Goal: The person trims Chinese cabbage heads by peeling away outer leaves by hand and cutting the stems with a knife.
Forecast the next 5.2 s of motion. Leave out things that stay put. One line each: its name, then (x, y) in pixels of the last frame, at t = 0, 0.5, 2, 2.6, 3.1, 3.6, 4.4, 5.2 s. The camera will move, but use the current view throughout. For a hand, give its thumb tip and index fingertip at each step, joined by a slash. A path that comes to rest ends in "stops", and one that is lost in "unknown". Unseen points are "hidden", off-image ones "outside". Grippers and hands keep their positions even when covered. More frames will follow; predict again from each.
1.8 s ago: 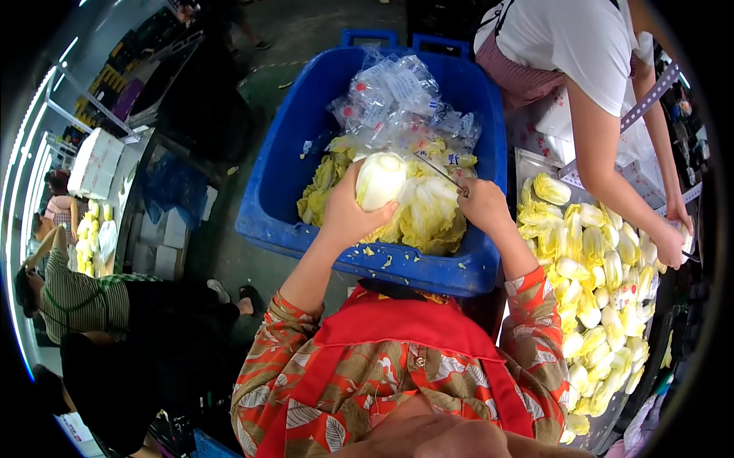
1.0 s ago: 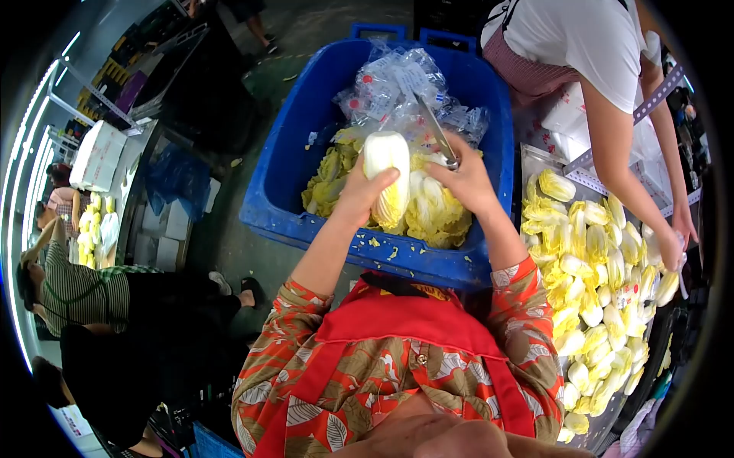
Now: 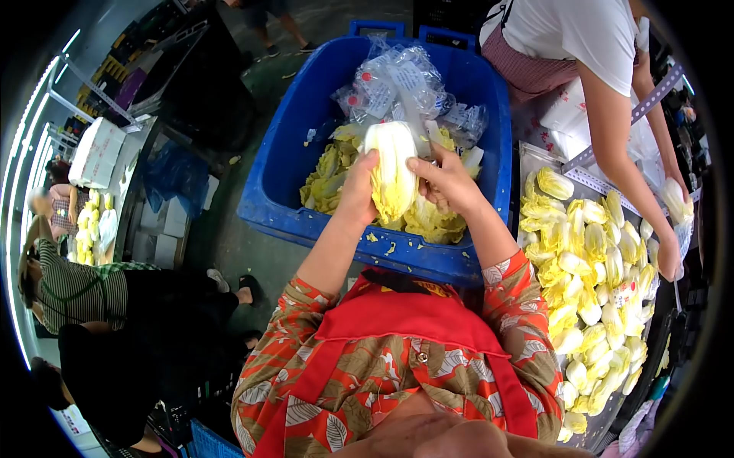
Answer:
steel knife: (416, 126) (442, 125) (432, 123) (430, 140) (453, 124) (424, 136) (465, 123) (453, 125)
Chinese cabbage head: (391, 169) (407, 158) (375, 158) (386, 170) (406, 169) (400, 168) (410, 171) (420, 175)
left hand: (371, 150)/(392, 142) (407, 166)/(385, 130) (388, 164)/(365, 135) (378, 160)/(376, 137) (386, 154)/(395, 139) (409, 177)/(386, 139) (393, 161)/(405, 144) (418, 160)/(421, 154)
right hand: (410, 165)/(408, 149) (425, 163)/(423, 146) (417, 164)/(424, 129) (416, 176)/(424, 148) (424, 169)/(426, 143) (413, 179)/(421, 143) (433, 166)/(437, 152) (444, 165)/(445, 145)

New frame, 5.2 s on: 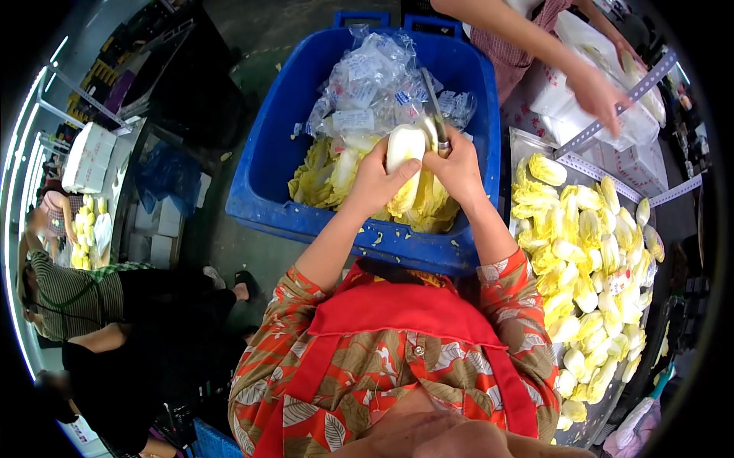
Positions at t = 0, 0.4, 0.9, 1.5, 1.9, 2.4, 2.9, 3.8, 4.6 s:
steel knife: (436, 112) (442, 106) (431, 113) (435, 119) (439, 121) (448, 129) (451, 129) (530, 201) (543, 276)
Chinese cabbage head: (404, 165) (383, 163) (388, 169) (393, 169) (393, 175) (365, 176) (364, 177) (378, 171) (400, 195)
bunch of tender cabbage leaves: (430, 147) (426, 159) (421, 161) (417, 176) (421, 179) (440, 182) (437, 188) (489, 249) (540, 321)
left hand: (400, 149)/(404, 143) (368, 136)/(387, 133) (379, 145)/(390, 134) (377, 143)/(394, 143) (378, 145)/(395, 140) (373, 170)/(392, 139) (368, 153)/(380, 145) (376, 138)/(384, 136) (416, 177)/(414, 164)
right hand: (428, 154)/(429, 134) (426, 149)/(433, 130) (418, 162)/(423, 127) (414, 157)/(418, 146) (416, 170)/(417, 137) (440, 176)/(440, 136) (440, 180)/(442, 142) (505, 255)/(519, 208) (519, 285)/(531, 279)

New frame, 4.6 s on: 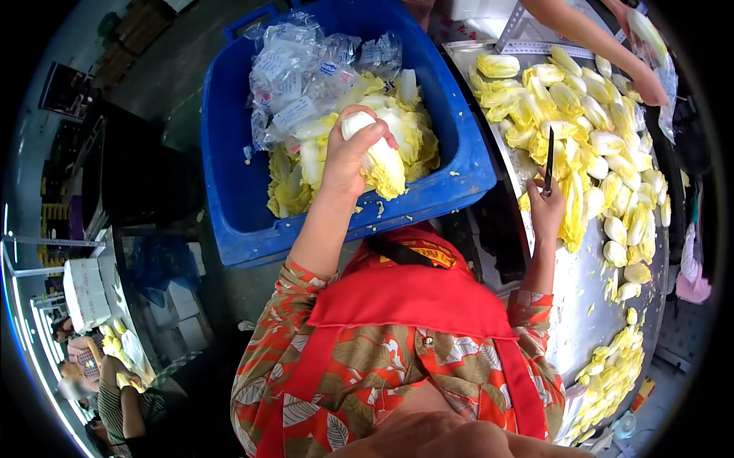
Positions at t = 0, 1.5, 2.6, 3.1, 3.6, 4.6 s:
steel knife: (549, 163) (609, 249) (597, 258) (614, 357) (617, 320) (623, 210)
Chinese cabbage head: (375, 155) (596, 230) (597, 225) (623, 337) hidden hidden
Chinese cabbage head: (593, 203) (593, 203) (593, 203) (593, 203) (597, 204) (587, 223)
bunch of tender cabbage leaves: (567, 206) (585, 239) (585, 239) (585, 239) (585, 239) hidden
left hand: (381, 128)/(372, 117) (607, 246)/(607, 210) (606, 214)/(602, 205) (602, 240)/(602, 231) (589, 218)/(602, 192) (602, 205)/(583, 185)
right hand: (532, 183)/(540, 171) (590, 260)/(592, 245) (590, 252)/(605, 234) (617, 350)/(613, 343) (615, 308)/(614, 304) (605, 233)/(596, 195)

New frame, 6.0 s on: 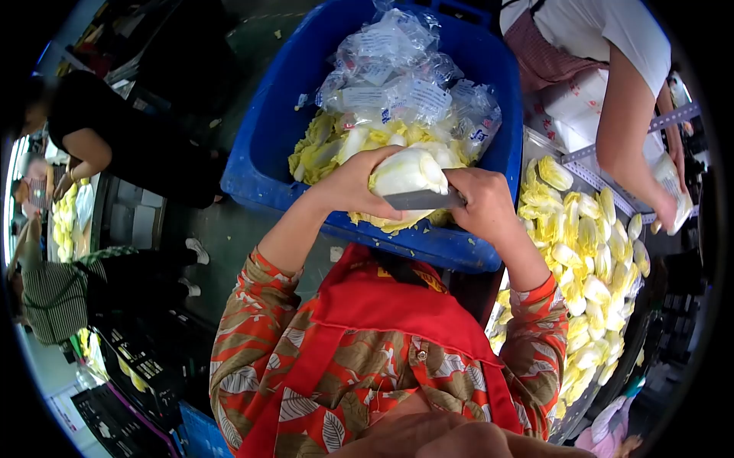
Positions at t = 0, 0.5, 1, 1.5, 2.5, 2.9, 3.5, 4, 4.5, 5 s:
steel knife: (427, 200) (437, 211) (426, 179) (425, 147) (455, 137) (459, 147) (492, 145) (476, 135) (472, 140) (452, 145)
Chinese cabbage head: (405, 183) (407, 200) (412, 189) (418, 168) (428, 152) (429, 154) (396, 143) (404, 154) (429, 153) (427, 156)
left hand: (398, 220)/(412, 158) (409, 230)/(417, 166) (416, 220)/(414, 162) (432, 197)/(417, 145) (442, 174)/(417, 124) (438, 170)/(416, 127) (390, 124)/(380, 111) (376, 122)/(404, 119) (440, 164)/(418, 121) (438, 173)/(417, 126)
right hand: (453, 196)/(445, 178) (454, 194)/(442, 177) (448, 174)/(439, 156) (458, 161)/(449, 142) (448, 172)/(452, 128) (448, 176)/(455, 138) (468, 183)/(467, 173) (449, 166)/(448, 139) (440, 168)/(449, 141) (441, 171)/(449, 137)

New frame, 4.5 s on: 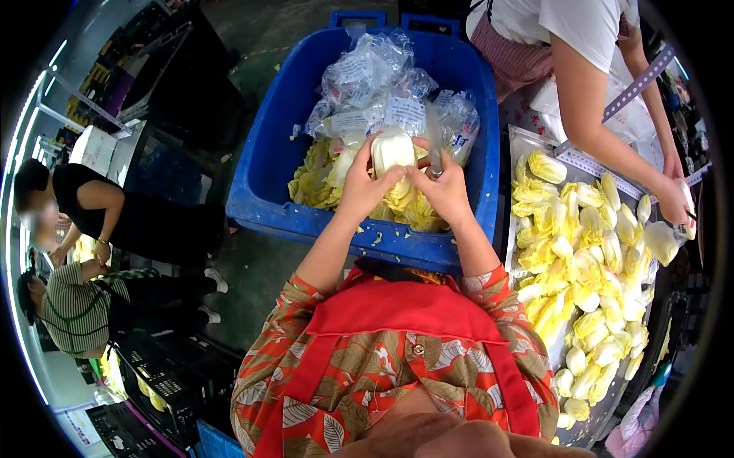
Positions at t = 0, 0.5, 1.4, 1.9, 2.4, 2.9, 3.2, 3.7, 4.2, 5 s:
steel knife: (435, 142) (416, 151) (433, 142) (421, 152) (422, 147) (432, 148) (415, 155) (436, 154) (418, 153) (432, 145)
Chinese cabbage head: (393, 160) (392, 163) (364, 166) (376, 172) (384, 174) (388, 174) (388, 180) (341, 157) (381, 169) (372, 170)
left hand: (404, 169)/(382, 134) (405, 178)/(380, 138) (341, 147)/(368, 138) (369, 161)/(367, 144) (371, 155)/(370, 139) (399, 177)/(377, 140) (400, 183)/(377, 137) (323, 144)/(324, 135) (384, 171)/(375, 143) (344, 150)/(370, 144)
right hand: (406, 173)/(415, 147) (408, 176)/(413, 143) (428, 168)/(444, 141) (394, 198)/(399, 156) (404, 189)/(403, 157) (410, 186)/(407, 153) (414, 187)/(412, 150) (431, 165)/(445, 134) (399, 187)/(404, 158) (424, 181)/(422, 154)

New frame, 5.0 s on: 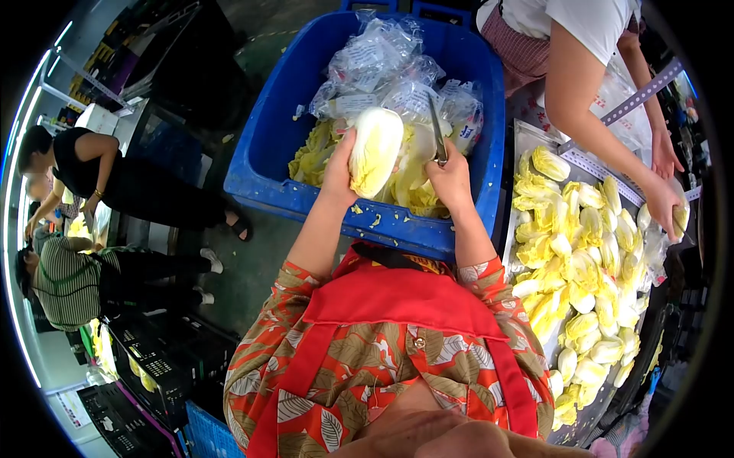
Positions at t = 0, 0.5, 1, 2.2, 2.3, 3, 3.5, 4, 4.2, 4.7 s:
steel knife: (437, 131) (436, 134) (432, 155) (457, 124) (460, 127) (427, 132) stops
Chinese cabbage head: (375, 151) (395, 153) (397, 153) (376, 161) (371, 159) (391, 164) (396, 165) (405, 157) stops
left hand: (348, 129)/(375, 125) (400, 158)/(387, 117) (408, 170)/(395, 122) (374, 158)/(366, 123) (363, 151)/(368, 124) (383, 145)/(384, 123) (403, 159)/(395, 126) (413, 169)/(403, 124) (407, 169)/(398, 126) (407, 163)/(408, 122)
right hand: (427, 166)/(426, 139) (410, 169)/(411, 140) (414, 173)/(418, 148) (431, 153)/(436, 139) (441, 155)/(445, 140) (405, 164)/(412, 144) (410, 168)/(413, 141) (417, 171)/(419, 137) (417, 172)/(418, 136) (419, 179)/(420, 135)

